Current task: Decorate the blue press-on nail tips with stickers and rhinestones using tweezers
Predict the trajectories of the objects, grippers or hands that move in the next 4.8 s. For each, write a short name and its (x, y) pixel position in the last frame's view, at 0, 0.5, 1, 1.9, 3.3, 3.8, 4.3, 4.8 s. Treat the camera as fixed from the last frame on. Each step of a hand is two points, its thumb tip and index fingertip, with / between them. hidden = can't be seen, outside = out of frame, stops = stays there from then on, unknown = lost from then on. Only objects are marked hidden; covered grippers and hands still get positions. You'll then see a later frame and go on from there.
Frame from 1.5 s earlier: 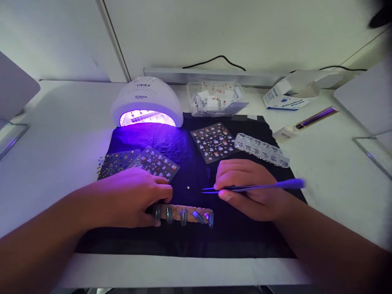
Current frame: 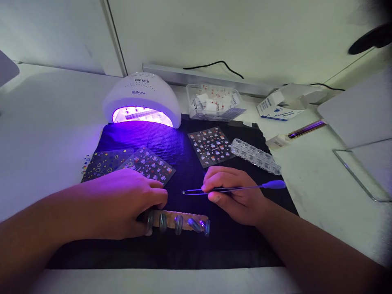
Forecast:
blue tweezers: (234, 189) (233, 190) (236, 190) (266, 215) (269, 193) (209, 179) (219, 184) (219, 184)
strip of blue press-on nail tips: (178, 222) (178, 221) (178, 222) (181, 214) stops
clear rhinestone compartment case: (255, 157) (255, 157) (255, 157) (255, 157) (255, 157) (255, 157) (255, 157) (296, 157)
left hand: (145, 222)/(149, 216) (145, 221)/(151, 216) (145, 221)/(150, 215) (153, 229)/(156, 205) (158, 197)/(163, 193) (157, 174)/(158, 177) (160, 167)/(158, 170) (175, 173)/(177, 172)
right hand: (204, 193)/(203, 195) (203, 194)/(202, 196) (205, 194)/(204, 196) (228, 228)/(215, 226) (225, 187)/(219, 182) (200, 173)/(194, 172) (223, 155)/(217, 156) outside/(368, 179)

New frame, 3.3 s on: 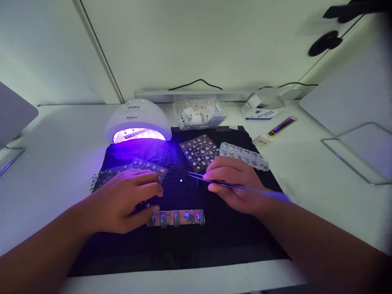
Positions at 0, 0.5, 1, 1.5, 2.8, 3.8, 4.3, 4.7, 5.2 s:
blue tweezers: (236, 187) (200, 183) (205, 185) stops
clear rhinestone compartment case: (244, 156) (244, 156) (244, 156) (260, 154) (250, 156) stops
small white wipe: hidden hidden hidden hidden (206, 174) (204, 224) (205, 217) (207, 212) (207, 211)
left hand: (155, 203)/(160, 199) (153, 183)/(155, 186) (155, 177)/(155, 180) (163, 180)/(166, 179) (207, 173)/(208, 174) (207, 226)/(204, 226) (205, 224)/(196, 223) (209, 223)/(201, 218) (207, 223)/(200, 217)
right hand: (206, 186)/(203, 184) (193, 178)/(188, 178) (208, 160)/(204, 162) (309, 162)/(298, 166) (260, 252)/(241, 232) (206, 258)/(195, 221) stops

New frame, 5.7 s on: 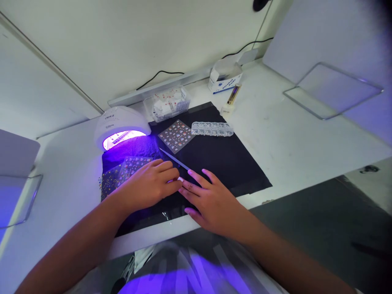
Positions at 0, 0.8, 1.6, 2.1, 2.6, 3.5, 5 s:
small white wipe: (180, 180) (171, 186) (171, 191) (171, 189) (169, 191) (161, 189) (162, 190)
left hand: (179, 187)/(177, 186) (167, 184)/(172, 183) (169, 188)/(172, 191) (170, 189)/(172, 191) (168, 189)/(170, 190) (156, 190)/(161, 191) (161, 191)/(162, 189)
right hand: (185, 207)/(177, 188) (188, 211)/(180, 191) (169, 220)/(169, 190) (170, 219)/(169, 190) (169, 220)/(169, 190) (170, 236)/(168, 205) (159, 224)/(161, 192)

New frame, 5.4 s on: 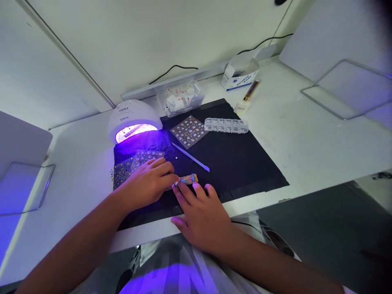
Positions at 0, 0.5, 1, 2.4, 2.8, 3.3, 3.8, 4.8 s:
small white wipe: (176, 184) (175, 186) (161, 174) (165, 189) (164, 189) (163, 194) (152, 181) (157, 190)
left hand: (174, 184)/(177, 183) (172, 185)/(174, 187) (157, 176)/(162, 175) (162, 186)/(165, 187) (160, 188)/(164, 189) (161, 190)/(164, 191) (146, 180)/(152, 180) (153, 187)/(158, 187)
right hand: (171, 217)/(174, 186) (172, 217)/(173, 188) (173, 219)/(174, 188) (164, 220)/(166, 190) (165, 221)/(166, 191) (164, 221)/(166, 190) (166, 223)/(167, 192) (155, 224)/(158, 191)

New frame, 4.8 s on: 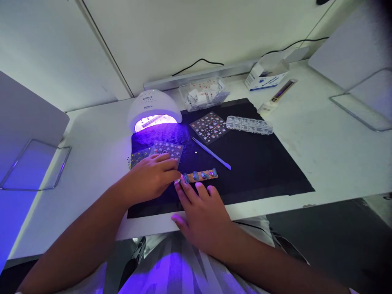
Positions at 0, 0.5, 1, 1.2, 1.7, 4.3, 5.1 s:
left hand: (175, 177)/(178, 178) (175, 182)/(175, 185) (174, 177)/(176, 178) (173, 176)/(175, 177) (174, 177)/(177, 178) (156, 156)/(141, 162) (154, 154)/(157, 150)

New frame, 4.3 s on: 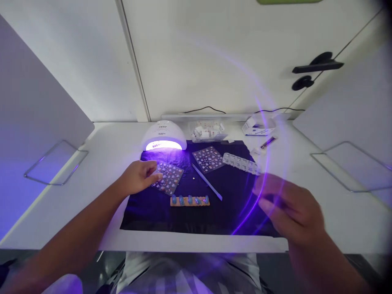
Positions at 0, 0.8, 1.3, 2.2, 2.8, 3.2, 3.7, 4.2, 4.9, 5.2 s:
blue tweezers: (207, 182) (207, 183) (242, 163) (225, 161) (229, 157) (229, 166) (223, 174) (227, 166) stops
left hand: (161, 174)/(147, 177) (159, 172)/(162, 168) (159, 171)/(161, 169) (189, 175)/(189, 176) (194, 176)/(192, 180) (193, 174)/(195, 178) (187, 170)/(189, 172) (191, 173)/(192, 174) (190, 170)/(191, 172) (190, 164)/(189, 169)

